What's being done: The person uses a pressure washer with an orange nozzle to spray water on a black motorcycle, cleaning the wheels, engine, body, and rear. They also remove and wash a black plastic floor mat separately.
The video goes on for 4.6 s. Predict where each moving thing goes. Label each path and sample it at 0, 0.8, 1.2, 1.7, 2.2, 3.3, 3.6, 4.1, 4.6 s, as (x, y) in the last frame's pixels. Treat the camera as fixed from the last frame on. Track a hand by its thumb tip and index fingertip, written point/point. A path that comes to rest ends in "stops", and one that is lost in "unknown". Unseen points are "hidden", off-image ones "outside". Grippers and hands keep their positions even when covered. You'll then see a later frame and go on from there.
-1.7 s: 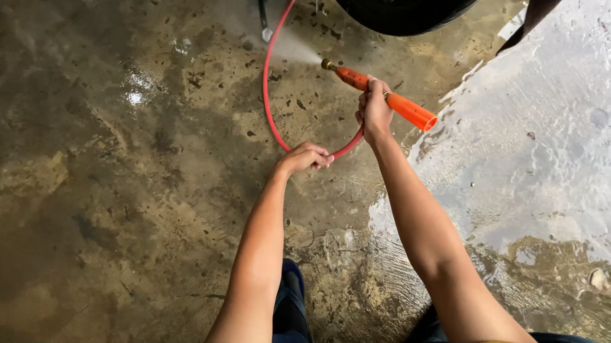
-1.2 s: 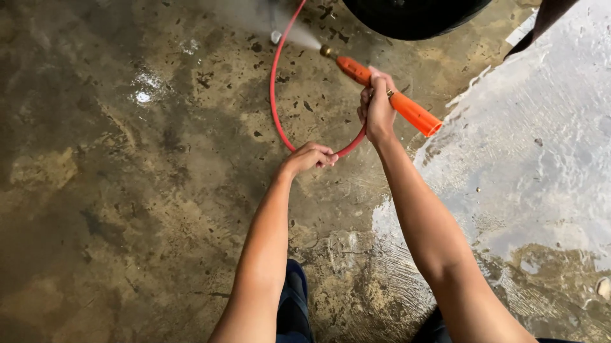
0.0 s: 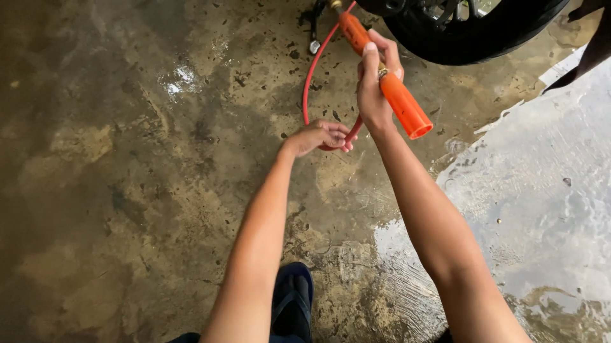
orange pressure washer spray gun: (382, 71) (387, 47) (375, 54) (387, 44) (389, 43) (371, 43) (359, 50) (351, 59) (341, 61)
red hose: (305, 100) (308, 80) (306, 87) (307, 76) (309, 75) (308, 82) (306, 87) (300, 91) (298, 90)
left hand: (344, 142)/(355, 137) (357, 116)/(346, 119) (351, 114)/(342, 134) (346, 105)/(339, 120) (352, 103)/(345, 115) (353, 108)/(344, 129) (348, 115)/(337, 135) (337, 118)/(326, 141) (332, 115)/(320, 138)
right hand: (372, 48)/(368, 35) (379, 16)/outside (364, 29)/(360, 20) (378, 13)/outside (380, 8)/outside (356, 17)/(354, 6) (344, 28)/(340, 21) (340, 38)/(338, 27) (327, 37)/(330, 20)

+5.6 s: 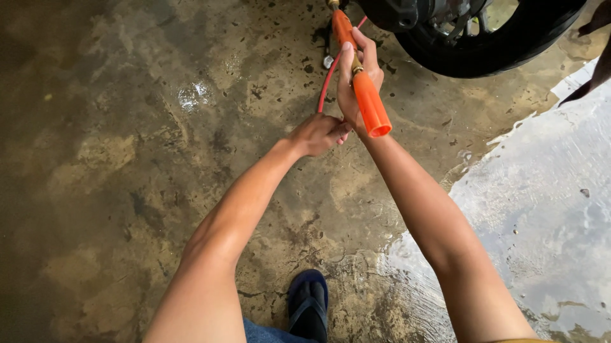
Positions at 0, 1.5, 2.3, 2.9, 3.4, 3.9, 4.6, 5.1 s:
orange pressure washer spray gun: (358, 70) (356, 72) (363, 69) (436, 56) (571, 10) (495, 49) (572, 106) (585, 109)
red hose: (321, 99) (320, 102) (321, 100) (343, 92) (376, 83) (378, 94) (391, 119) (388, 107)
left hand: (352, 122)/(341, 145) (353, 127)/(339, 149) (356, 126)/(341, 148) (413, 121)/(392, 141) (491, 88)/(455, 111) (484, 121)/(445, 147) (511, 169)/(472, 175) (512, 160)/(475, 166)
right hand: (347, 47)/(353, 30) (346, 54)/(351, 41) (353, 51)/(355, 39) (425, 31)/(423, 20) outside (474, 19)/(466, 10) (564, 86)/(547, 85) (580, 86)/(564, 81)

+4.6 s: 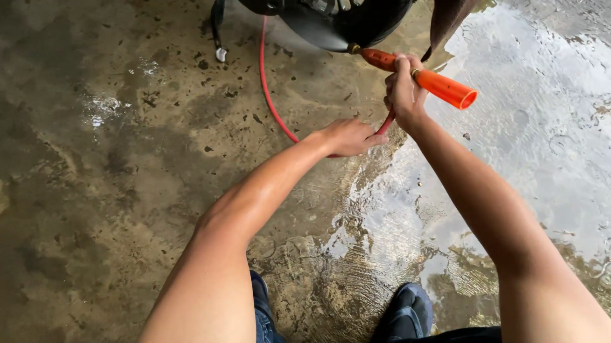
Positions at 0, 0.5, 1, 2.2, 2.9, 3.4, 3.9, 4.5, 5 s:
orange pressure washer spray gun: (415, 73) (426, 74) outside outside outside outside outside outside outside
red hose: (273, 111) (265, 100) (250, 74) (209, 67) (217, 70) (221, 72) (232, 75) (251, 82) (251, 80)
left hand: (386, 139)/(359, 150) (382, 131)/(359, 142) (381, 70)/(373, 81) (327, 62)/(326, 72) (332, 42)/(324, 73) (334, 42)/(328, 79) (339, 41)/(335, 75) (352, 45)/(349, 81) (363, 46)/(357, 80)
right hand: (404, 56)/(394, 56) (416, 54)/(406, 51) outside outside outside outside outside outside outside

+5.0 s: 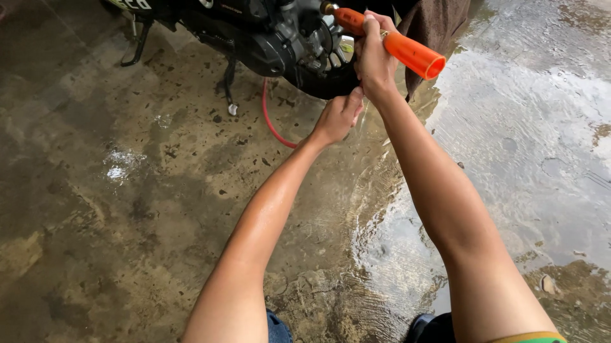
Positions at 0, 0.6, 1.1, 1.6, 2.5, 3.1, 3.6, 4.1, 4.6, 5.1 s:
orange pressure washer spray gun: (386, 37) (389, 45) (391, 58) (394, 61) (396, 51) (386, 41) (393, 74) (381, 87) (378, 94) (378, 95)
red hose: (268, 124) (274, 126) (277, 128) (276, 129) (273, 128) (277, 126) (269, 136) (259, 133) stops
left hand: (358, 91)/(355, 118) (366, 97)/(362, 127) (369, 105)/(361, 134) (372, 106)/(362, 136) (370, 102)/(359, 129) (368, 99)/(366, 122) (368, 116)/(358, 140) (355, 120)/(346, 141) (351, 125)/(342, 143) (351, 122)/(340, 143)
right hand: (374, 20)/(365, 14) (376, 30)/(368, 33) (379, 49)/(376, 54) (386, 51)/(380, 54) (385, 32)/(374, 29) (372, 23)/(360, 21) (383, 61)/(376, 66) (375, 71)/(367, 75) (373, 78)/(367, 79) (373, 80)/(367, 79)

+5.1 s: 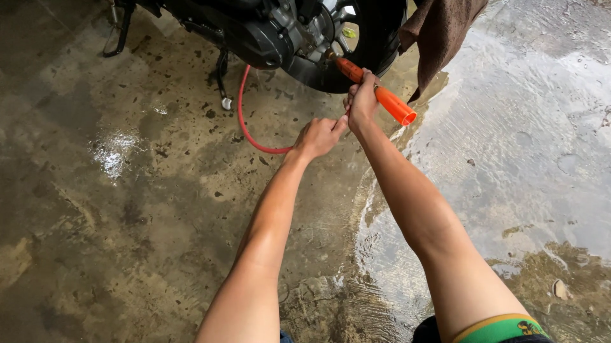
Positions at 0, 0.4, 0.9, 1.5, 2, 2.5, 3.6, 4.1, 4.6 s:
orange pressure washer spray gun: (375, 90) (375, 89) (383, 53) (381, 52) (382, 52) (380, 51) (379, 45) (382, 42) (386, 41)
red hose: (244, 131) (245, 130) (254, 120) (253, 120) (254, 120) (252, 119) stops
left hand: (345, 122)/(333, 143) (345, 121)/(333, 142) (348, 100)/(345, 114) (348, 99)/(343, 116) (350, 100)/(345, 115) (350, 101)/(347, 116) (351, 100)/(351, 110) (353, 99)/(355, 102) (355, 99)/(357, 103)
right hand: (369, 73)/(363, 72) (370, 71)/(363, 70) (376, 31)/(365, 21) (374, 29)/(363, 21) (373, 29)/(363, 20) (369, 28)/(360, 19) (366, 19)/(354, 11) (367, 16)/(354, 6) (371, 15)/(356, 7)

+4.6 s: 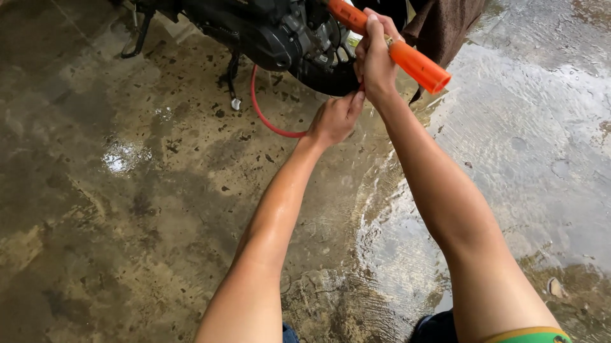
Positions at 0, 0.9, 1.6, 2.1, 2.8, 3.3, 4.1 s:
orange pressure washer spray gun: (390, 44) (392, 55) (394, 115) (397, 143) (383, 155) (384, 153) (373, 150)
red hose: (259, 113) (262, 125) (260, 139) (268, 151) (266, 155) stops
left hand: (360, 98)/(361, 103) (365, 106)/(363, 121) (363, 148)/(353, 164) (365, 175)/(353, 190) (355, 190)/(340, 208) stops
right hand: (376, 19)/(362, 12) (379, 37)/(368, 37) (387, 99)/(383, 105) (394, 124)/(389, 124) (378, 135)/(373, 133) (379, 134)/(374, 132) (368, 130)/(364, 128)

